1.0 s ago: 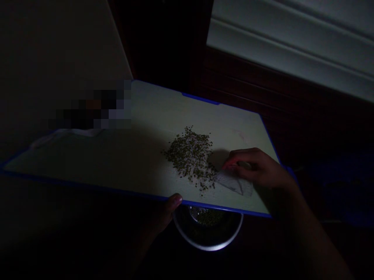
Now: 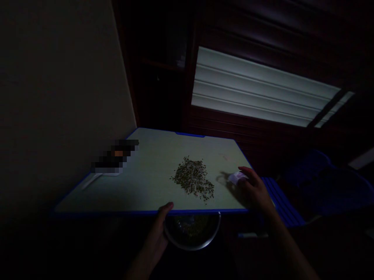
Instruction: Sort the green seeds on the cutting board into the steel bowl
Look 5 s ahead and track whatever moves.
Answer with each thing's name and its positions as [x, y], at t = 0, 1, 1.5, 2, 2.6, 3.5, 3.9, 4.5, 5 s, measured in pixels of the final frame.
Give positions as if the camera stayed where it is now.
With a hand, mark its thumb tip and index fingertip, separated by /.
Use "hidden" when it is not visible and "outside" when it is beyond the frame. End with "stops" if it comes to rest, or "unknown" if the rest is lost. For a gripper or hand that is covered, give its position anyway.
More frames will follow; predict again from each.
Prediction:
clear plastic protractor: [236, 178] [212, 202] [244, 192] [218, 181] [201, 175] [183, 174] [178, 178] [195, 178] [209, 192]
left hand: [174, 204]/[175, 203] [169, 205]/[170, 200] [168, 206]/[170, 204] [169, 206]/[171, 206] [169, 205]/[174, 206] [170, 203]/[173, 208] [170, 203]/[174, 206] [167, 203]/[171, 204] [163, 203]/[164, 203]
right hand: [239, 177]/[237, 172] [220, 209]/[220, 203] [250, 196]/[253, 192] [221, 181]/[225, 179] [203, 174]/[206, 178] [187, 177]/[187, 179] [184, 179]/[184, 178] [206, 183]/[202, 176] [217, 195]/[214, 191]

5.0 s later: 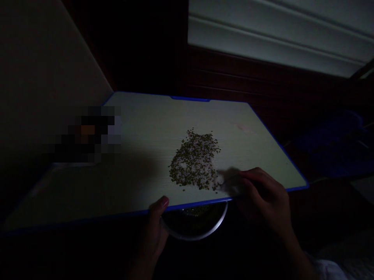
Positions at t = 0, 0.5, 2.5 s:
clear plastic protractor: [230, 180] [231, 183] [229, 189]

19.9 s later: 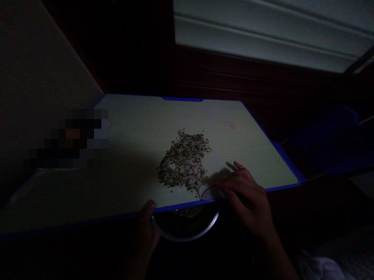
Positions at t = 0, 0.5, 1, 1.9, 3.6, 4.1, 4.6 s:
clear plastic protractor: [210, 192] [209, 192] [208, 192] [205, 188] hidden hidden [198, 199]
right hand: [225, 192]/[218, 189] [224, 192]/[216, 188] [222, 193]/[215, 188] [218, 194]/[209, 187] [161, 233]/[165, 216] [161, 230]/[164, 213] [211, 207]/[208, 211]

